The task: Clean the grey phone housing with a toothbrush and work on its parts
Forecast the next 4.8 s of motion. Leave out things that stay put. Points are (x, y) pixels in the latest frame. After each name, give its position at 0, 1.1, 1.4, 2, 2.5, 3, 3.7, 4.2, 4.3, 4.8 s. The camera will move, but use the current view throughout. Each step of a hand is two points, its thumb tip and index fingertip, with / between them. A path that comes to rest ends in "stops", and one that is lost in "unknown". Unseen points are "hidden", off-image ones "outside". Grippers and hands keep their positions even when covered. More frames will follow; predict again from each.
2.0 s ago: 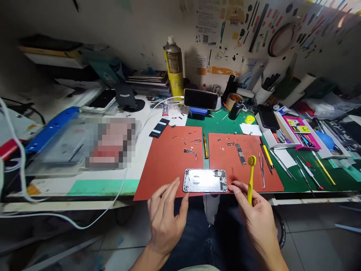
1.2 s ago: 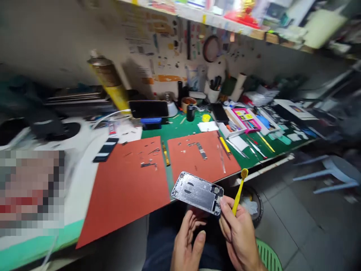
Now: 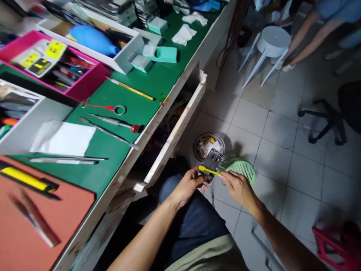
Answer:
grey phone housing: (210, 165) (213, 158) (212, 158) (216, 146) (207, 145) (208, 150) (208, 151) (207, 152) (207, 151) (217, 151)
yellow toothbrush: (212, 172) (218, 162) (220, 155) (222, 157) (221, 157) (219, 161) (217, 163) (221, 158) (221, 157) (220, 168)
left hand: (213, 178)/(211, 174) (216, 166)/(214, 164) (214, 164)/(213, 163) (207, 155)/(211, 145) (210, 152)/(207, 155) (210, 158)/(206, 159) (209, 159)/(204, 161) (209, 159)/(204, 162) (208, 158)/(204, 162) (202, 161)/(210, 150)
right hand: (223, 175)/(218, 177) (227, 167)/(222, 169) (228, 162)/(225, 162) (218, 152)/(216, 153) (227, 163)/(225, 169) (229, 164)/(226, 167) (228, 165)/(224, 169) (231, 162)/(227, 164) (230, 162)/(228, 164) (219, 158)/(216, 162)

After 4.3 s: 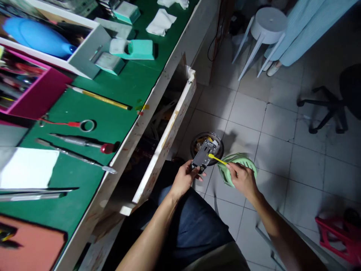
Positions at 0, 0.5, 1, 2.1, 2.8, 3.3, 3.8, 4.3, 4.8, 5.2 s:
grey phone housing: (204, 156) (215, 154) (205, 147) (218, 171) (221, 172) (221, 173) (220, 173) (218, 170) (217, 172) (213, 176)
yellow toothbrush: (219, 160) (219, 173) (224, 159) (256, 156) (262, 159) (263, 159) (264, 158) (242, 162) (224, 161) (243, 137)
left hand: (205, 165)/(201, 168) (199, 167)/(207, 155) (199, 159)/(201, 151) (205, 181)/(208, 182) (210, 181)/(208, 185) (210, 181)/(208, 186) (210, 180)/(205, 188) (212, 181)/(212, 179) (214, 182)/(215, 178) (205, 184)/(204, 186)
right hand: (230, 166)/(228, 167) (217, 163)/(215, 166) (223, 160)/(220, 161) (236, 162)/(233, 164) (240, 165)/(237, 163) (240, 165)/(237, 164) (240, 164)/(238, 167) (225, 170)/(235, 171) (213, 173)/(224, 176) (230, 149)/(239, 149)

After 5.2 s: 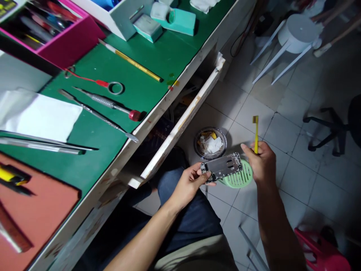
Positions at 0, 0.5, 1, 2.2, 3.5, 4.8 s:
grey phone housing: (222, 167) (219, 168) (216, 167) (211, 166) (202, 158) (196, 162)
yellow toothbrush: (257, 136) (237, 134) (225, 152) (238, 139) (241, 145) (216, 182)
left hand: (214, 173)/(210, 176) (209, 174)/(208, 174) (209, 174)/(210, 170) (202, 174)/(202, 171) (196, 166)/(198, 163) (182, 180)/(189, 169)
right hand: (241, 145)/(248, 147) (231, 142)/(233, 140) (219, 164)/(225, 166) (234, 148)/(235, 141) (237, 158)/(239, 160) (212, 185)/(213, 176)

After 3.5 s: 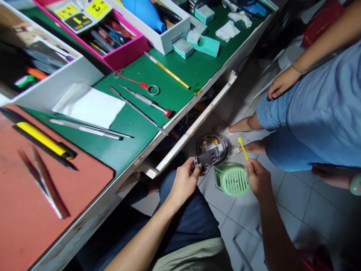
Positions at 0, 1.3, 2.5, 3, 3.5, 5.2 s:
grey phone housing: (208, 159) (203, 161) outside hidden hidden hidden
yellow toothbrush: (244, 150) (220, 182) hidden hidden hidden (55, 154)
left hand: (203, 165)/(204, 163) (189, 177)/(197, 167) unknown
right hand: (240, 161)/(241, 164) (219, 182)/(218, 176) unknown

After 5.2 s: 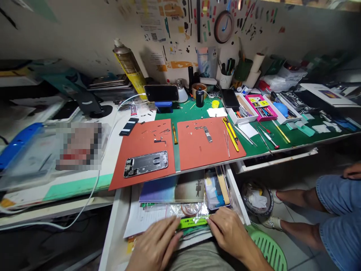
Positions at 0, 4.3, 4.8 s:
white desk drawer: (175, 215) (169, 198) hidden
left hand: (179, 227)/(184, 212) (176, 211)/(172, 214) (171, 185)/(171, 188)
right hand: (211, 219)/(211, 227) (251, 210)/(248, 218) (233, 199)/(232, 199)

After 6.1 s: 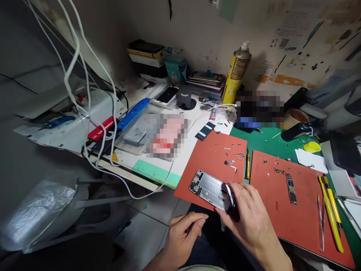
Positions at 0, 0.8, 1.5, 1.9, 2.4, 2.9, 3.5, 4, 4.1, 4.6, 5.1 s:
grey phone housing: (211, 190) (234, 182) (239, 177) (241, 178) (238, 178) (239, 179) (233, 200) (230, 202) (230, 202) (227, 193) (226, 192)
left hand: (199, 218)/(206, 219) (222, 175)/(224, 171) (230, 179)/(229, 173) (222, 174)/(228, 177) (223, 175)/(224, 176) (218, 172)/(225, 171) (230, 192)/(231, 208) (229, 193)/(233, 210) (230, 193)/(234, 210) (216, 218)/(209, 190) (216, 213)/(217, 181)
right hand: (223, 206)/(228, 183) (255, 205)/(254, 189) (262, 194)/(257, 186) (269, 193)/(261, 183) (269, 192)/(262, 180) (269, 193)/(261, 181) (258, 193)/(243, 189) (246, 203)/(236, 215) (245, 204)/(236, 215) (241, 193)/(230, 207) (234, 199)/(223, 209)

